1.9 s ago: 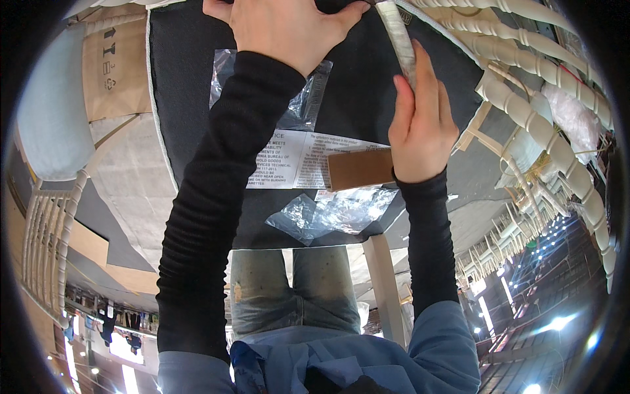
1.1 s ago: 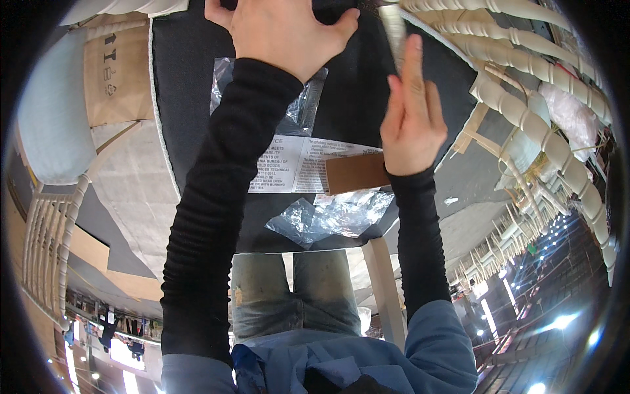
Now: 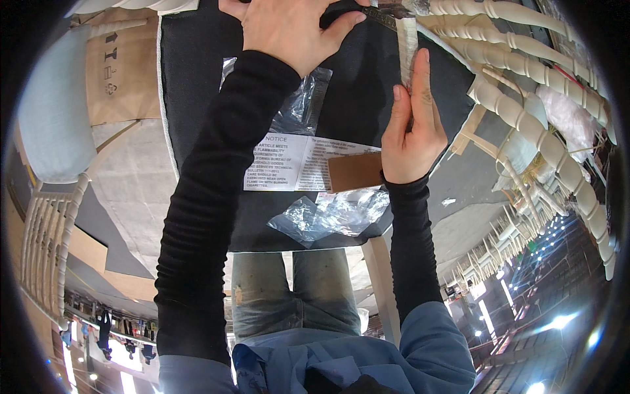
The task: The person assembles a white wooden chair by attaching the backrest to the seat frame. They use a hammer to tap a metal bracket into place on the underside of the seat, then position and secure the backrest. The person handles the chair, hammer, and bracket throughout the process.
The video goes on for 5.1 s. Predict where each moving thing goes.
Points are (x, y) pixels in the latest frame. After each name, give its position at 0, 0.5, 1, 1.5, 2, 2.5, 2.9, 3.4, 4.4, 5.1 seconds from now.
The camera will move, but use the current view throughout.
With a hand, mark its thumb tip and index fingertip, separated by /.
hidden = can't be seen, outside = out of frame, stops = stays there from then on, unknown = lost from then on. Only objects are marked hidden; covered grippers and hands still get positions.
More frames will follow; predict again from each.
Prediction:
hammer with tape-wrapped handle: (407, 44) (396, 44) (515, 89) (394, 38) (384, 33) (385, 37) (383, 39) (390, 51) (393, 46) (382, 47)
left hand: (350, 16)/(351, 0) (339, 19)/outside (345, 24)/outside (361, 28)/outside (363, 22)/outside (361, 19)/outside (360, 19)/outside (358, 33)/outside (358, 29)/outside (354, 33)/outside
right hand: (396, 85)/(419, 52) (391, 91)/(422, 60) (438, 102)/(478, 72) (395, 70)/(412, 47) (380, 64)/(396, 42) (379, 67)/(397, 45) (377, 68)/(393, 45) (386, 84)/(412, 54) (390, 85)/(413, 73) (383, 77)/(401, 78)

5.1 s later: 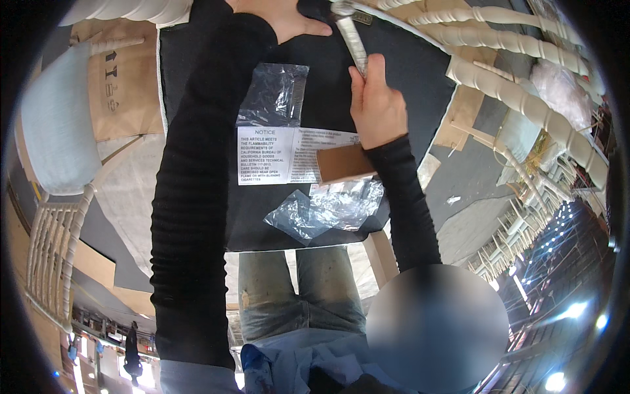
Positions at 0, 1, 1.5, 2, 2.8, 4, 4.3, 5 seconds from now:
hammer with tape-wrapped handle: (352, 42) (361, 47) (442, 67) (383, 46) (390, 142) (386, 171) (431, 163) (417, 153)
folded brown cardboard piece: (348, 163) (348, 163) (348, 163) (348, 163) (359, 152) (357, 126) stops
clear plastic bag: (296, 217) (296, 217) (296, 217) (296, 217) (296, 217) (257, 198) (363, 157) (350, 156)
clear plastic bag: (345, 201) (345, 201) (345, 201) (345, 201) (345, 201) (351, 197) (388, 173) (381, 167)
left hand: (327, 34)/outside (333, 32)/outside (319, 9)/outside (301, 21)/outside (328, 154)/(342, 122) (248, 184)/(248, 161) (257, 176)/(251, 154) (365, 183)/(344, 149)
right hand: (357, 70)/(373, 68) (363, 70)/(382, 77) (400, 81)/(415, 86) (380, 74)/(400, 84) (368, 174)/(387, 154) (368, 193)/(374, 191) (406, 179)/(402, 176) (397, 172)/(393, 172)

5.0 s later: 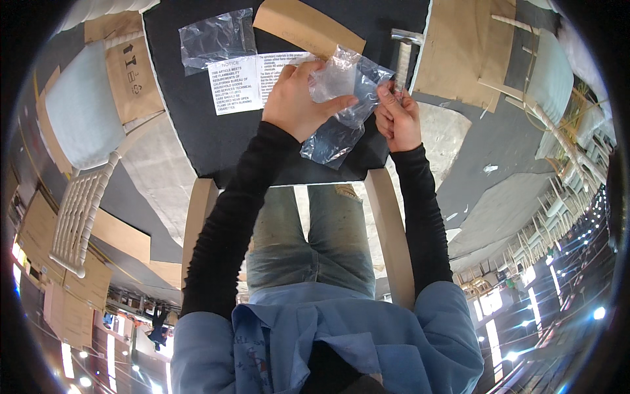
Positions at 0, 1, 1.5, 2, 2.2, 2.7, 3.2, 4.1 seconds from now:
hammer with tape-wrapped handle: (403, 65) (356, 31) (334, 73) (356, 118) (375, 110) (392, 68) (351, 102) (379, 105)
clear plastic bag: (217, 40) (217, 40) (217, 40) (217, 40) (214, 42) (222, 123) (291, 145) (267, 157)
clear plastic bag: (337, 83) (274, 147) (291, 151) (334, 81) (334, 81) (336, 84) hidden hidden
clear plastic bag: (366, 87) (311, 82) (365, 77) (365, 77) (365, 77) (365, 85) hidden hidden
clear plastic bag: (332, 143) (332, 143) (332, 143) (332, 143) (332, 143) (332, 143) (332, 143) (336, 163)
left hand: (345, 98)/(318, 68) (251, 64)/(314, 68) (284, 109)/(297, 76) (197, 42)/(159, 56) (203, 43)/(184, 54) (210, 111)/(201, 87) (283, 127)/(282, 113) (254, 152)/(264, 121)
right hand: (382, 87)/(381, 90) (331, 76)/(332, 62) (325, 123)/(339, 86) (338, 134)/(358, 116) (353, 118)/(377, 101) (368, 88)/(380, 101) (329, 136)/(335, 126) (364, 161)/(366, 151)

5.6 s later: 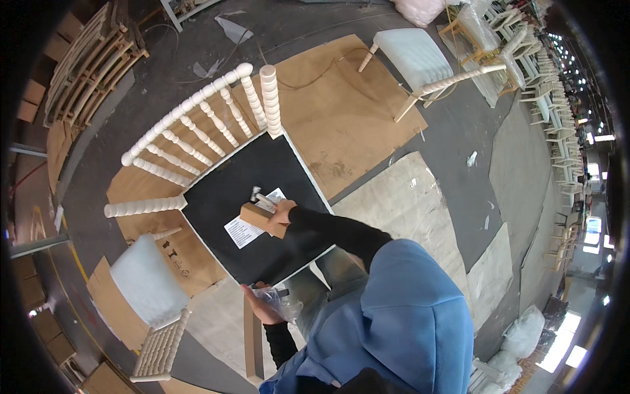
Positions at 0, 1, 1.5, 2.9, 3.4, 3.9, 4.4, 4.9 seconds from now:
hammer with tape-wrapped handle: (266, 201) outside outside (475, 392) (498, 338) outside outside outside
folded brown cardboard piece: (263, 220) outside outside outside outside outside outside outside
clear plastic bag: (279, 302) outside outside outside outside outside outside outside
left hand: (237, 288)/(256, 286) outside outside outside outside outside outside outside
right hand: (267, 227)/(277, 216) outside outside (489, 379)/(488, 368) (481, 349)/(465, 327) outside (265, 333)/(235, 325) (238, 335)/(233, 326)

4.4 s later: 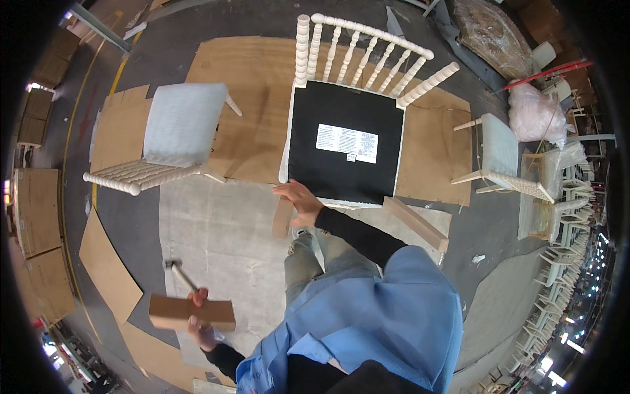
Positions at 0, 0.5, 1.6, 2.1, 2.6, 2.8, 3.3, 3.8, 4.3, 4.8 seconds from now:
hammer with tape-wrapped handle: (185, 279) (194, 271) (295, 187) (303, 212) hidden hidden hidden hidden (338, 154) (353, 228)
folded brown cardboard piece: (192, 313) (195, 301) (268, 177) (287, 220) (358, 244) (370, 243) (438, 167) (314, 175) (330, 161) (352, 245)
clear plastic bag: (212, 334) (221, 323) hidden hidden hidden hidden (438, 190) (327, 197) (340, 185) (375, 265)
white spindle-back chair with padded seat: (345, 144) (351, 131) (456, 252) (417, 235) (399, 230) (415, 229) (431, 215) (426, 205) (431, 184) (417, 162)
left hand: (196, 319)/(199, 301) (191, 306)/(196, 288) (262, 186)/(269, 187) (288, 228)/(291, 229) (361, 240)/(364, 241) (373, 230)/(371, 227) (449, 159)/(442, 154) (322, 163)/(318, 161) (337, 148)/(329, 149) (350, 234)/(345, 230)
right hand: (288, 224)/(279, 192) (317, 180)/(321, 169) (532, 372)/(535, 346) (503, 260)/(492, 246) (469, 215)/(456, 209) (450, 236)/(459, 225) (497, 244)/(509, 227) (513, 204)/(519, 207) (507, 161)/(512, 154) (468, 83)/(472, 79)

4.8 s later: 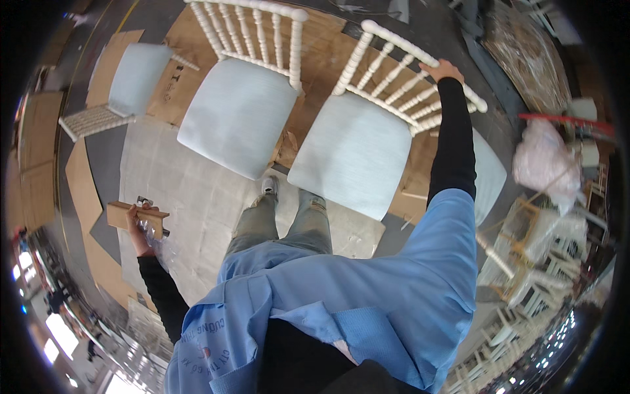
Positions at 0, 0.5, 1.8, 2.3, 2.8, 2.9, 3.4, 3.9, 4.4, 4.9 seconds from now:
hammer with tape-wrapped handle: (144, 204) (128, 234) hidden hidden hidden hidden (92, 97) hidden hidden hidden
folded brown cardboard piece: (136, 218) (124, 246) (74, 166) (74, 110) (82, 111) (84, 113) (91, 105) (124, 149) (152, 148) (105, 87)
clear plastic bag: (156, 241) (141, 256) (78, 168) (75, 122) (81, 120) (84, 122) hidden hidden hidden hidden
white spindle-back chair with padded seat: (352, 153) (239, 110) stops
white spindle-back chair with padded seat: (139, 79) (139, 79) (128, 69) (164, 54) (175, 54) (178, 54) (179, 53) (147, 53) (159, 50) (176, 51)
left hand: (129, 209)/(141, 204) (119, 235)/(126, 230) (74, 158)/(80, 159) (75, 103)/(81, 107) (83, 105)/(87, 108) (85, 108)/(89, 111) (90, 109)/(94, 110) (120, 151)/(125, 146) (136, 162)/(142, 152) (109, 81)/(113, 86)
right hand: (417, 66)/(436, 64) (391, 91)/(412, 88) (70, 79)/(71, 79) (87, 76)/(90, 55) (95, 26)/(103, 16) (99, 23)/(105, 19) (105, 6)/outside (86, 44)/(90, 32) (111, 42)/(116, 23) (108, 43)/(118, 27)

